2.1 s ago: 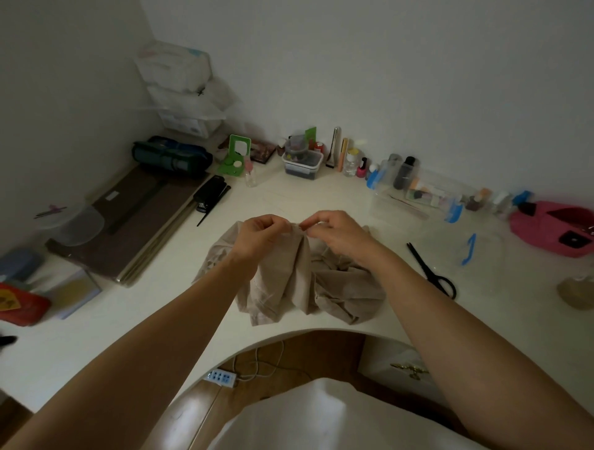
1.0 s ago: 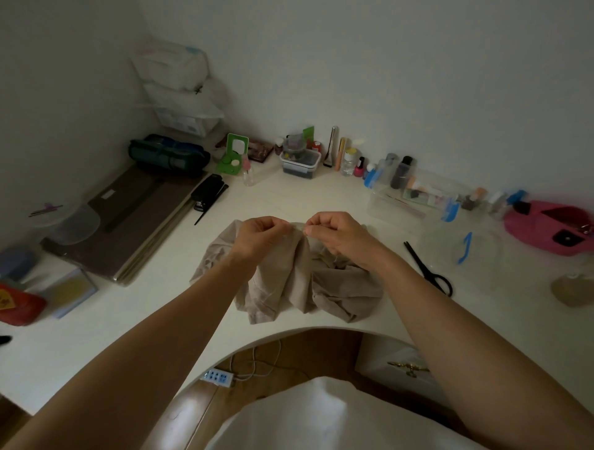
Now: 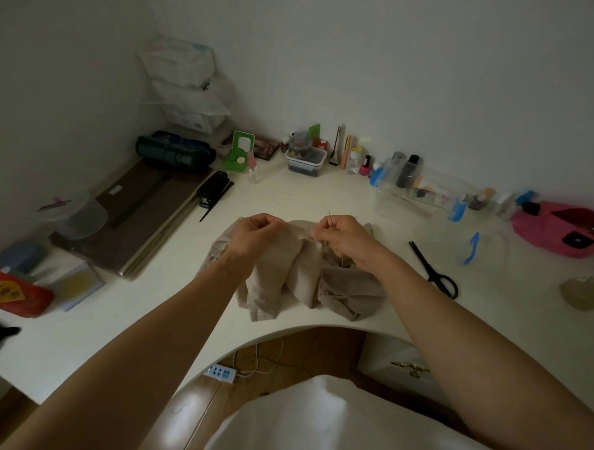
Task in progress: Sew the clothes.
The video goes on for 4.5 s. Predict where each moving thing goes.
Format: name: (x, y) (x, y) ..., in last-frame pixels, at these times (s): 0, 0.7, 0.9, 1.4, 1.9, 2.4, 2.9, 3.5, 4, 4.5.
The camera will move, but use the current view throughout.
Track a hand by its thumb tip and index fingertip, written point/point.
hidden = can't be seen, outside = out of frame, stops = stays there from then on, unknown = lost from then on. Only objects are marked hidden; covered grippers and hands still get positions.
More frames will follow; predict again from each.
left hand: (285, 222)/(286, 226) (299, 226)/(298, 230) (304, 225)/(303, 230) (295, 241)/(294, 237) (286, 244)/(282, 235) (273, 236)/(271, 239) (268, 229)/(266, 234) (286, 232)/(288, 220) (300, 237)/(298, 243) (296, 234)/(297, 239)
right hand: (311, 235)/(313, 237) (311, 227)/(308, 229) (304, 227)/(304, 233) (324, 223)/(320, 227) (316, 234)/(318, 236) (321, 228)/(322, 230) (321, 230)/(320, 229) (306, 240)/(307, 240) (305, 239)/(303, 239) (307, 235)/(306, 236)

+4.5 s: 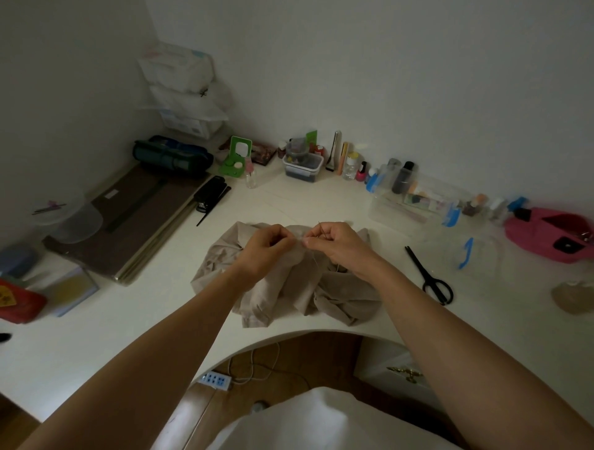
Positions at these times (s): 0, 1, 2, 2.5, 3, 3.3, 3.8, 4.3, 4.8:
sewing needle with thread: (319, 227) (308, 234) (306, 238) (309, 242) (303, 240) (303, 241) (306, 243) (304, 238) (303, 239)
right hand: (305, 239)/(303, 241) (317, 233)/(306, 232) (316, 240)/(304, 237) (316, 242)/(303, 239) (316, 247)/(298, 238) (314, 246)/(300, 242) (317, 241)/(303, 240) stops

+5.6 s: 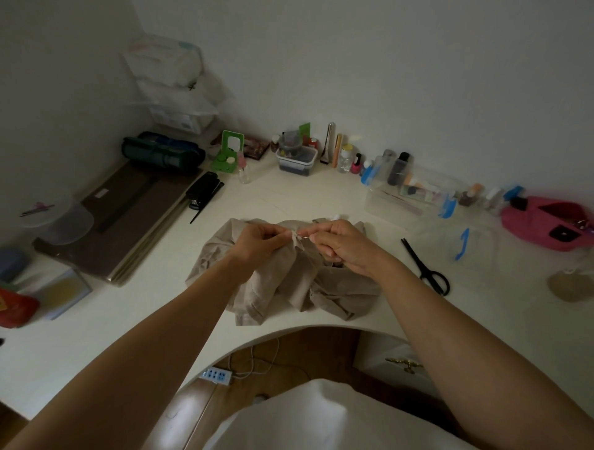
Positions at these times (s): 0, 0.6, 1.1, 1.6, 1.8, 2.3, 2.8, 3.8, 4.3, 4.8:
sewing needle with thread: (299, 235) (300, 235) (302, 232) (303, 231) (302, 231) (307, 232) (306, 231) (305, 229) (306, 222) (455, 202)
left hand: (289, 233)/(292, 237) (290, 233)/(291, 237) (292, 230)/(291, 234) (297, 229)/(296, 232) (296, 229)/(295, 233) (295, 229)/(294, 236) (298, 233)/(299, 240) (302, 231)/(298, 239) (304, 223)/(303, 232) (287, 228)/(285, 237)
right hand: (312, 237)/(296, 234) (314, 237)/(299, 235) (316, 233)/(301, 232) (316, 230)/(303, 231) (315, 232)/(301, 229) (316, 234)/(303, 232) (317, 235)/(305, 233) (306, 224)/(304, 218) (310, 214)/(306, 216) (439, 200)/(434, 197)

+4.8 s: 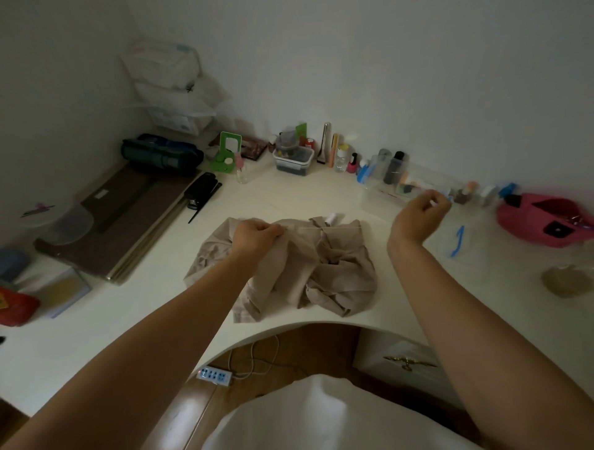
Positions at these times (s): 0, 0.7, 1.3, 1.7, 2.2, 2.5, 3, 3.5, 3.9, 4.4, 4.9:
sewing needle with thread: (446, 198) (302, 220) (366, 191) (369, 195) (300, 221) (305, 219) (312, 217) (314, 219) (324, 217) stops
left hand: (283, 225)/(280, 234) (290, 220)/(290, 227) (278, 219)/(281, 226) (279, 220)/(281, 226) (290, 222)/(292, 227) (295, 219)/(296, 227) (292, 223)/(293, 228) (293, 230)/(289, 227) (283, 229)/(280, 229) (274, 230)/(270, 230) (261, 218)/(265, 229)
right hand: (431, 196)/(426, 193) (299, 221)/(299, 223) (362, 192)/(361, 194) (367, 200)/(368, 191) (299, 225)/(295, 229) (304, 221)/(300, 225) (307, 222)/(303, 224) (307, 222)/(306, 222) (315, 220)/(314, 223) (318, 217)/(318, 219) (312, 222)/(314, 223)

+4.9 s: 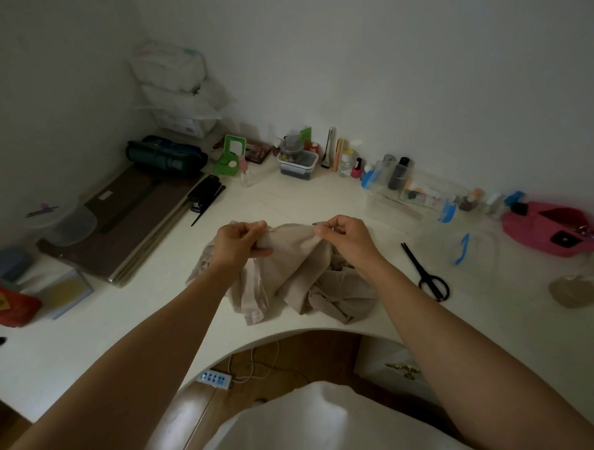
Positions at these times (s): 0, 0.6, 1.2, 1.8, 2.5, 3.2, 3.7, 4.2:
sewing needle with thread: (329, 225) (313, 228) (315, 229) (316, 227) (305, 234) (306, 237) (300, 235) (301, 234)
left hand: (264, 224)/(269, 234) (297, 235)/(308, 231) (306, 241)/(302, 247) (299, 235)/(300, 241) (296, 231)/(299, 235) (296, 233)/(298, 234) stops
right hand: (316, 228)/(318, 229) (305, 238)/(305, 238) (306, 241)/(305, 240) (327, 225)/(316, 224) (314, 236)/(307, 235) (313, 237)/(304, 232) (308, 236)/(299, 234) (306, 234)/(302, 237)

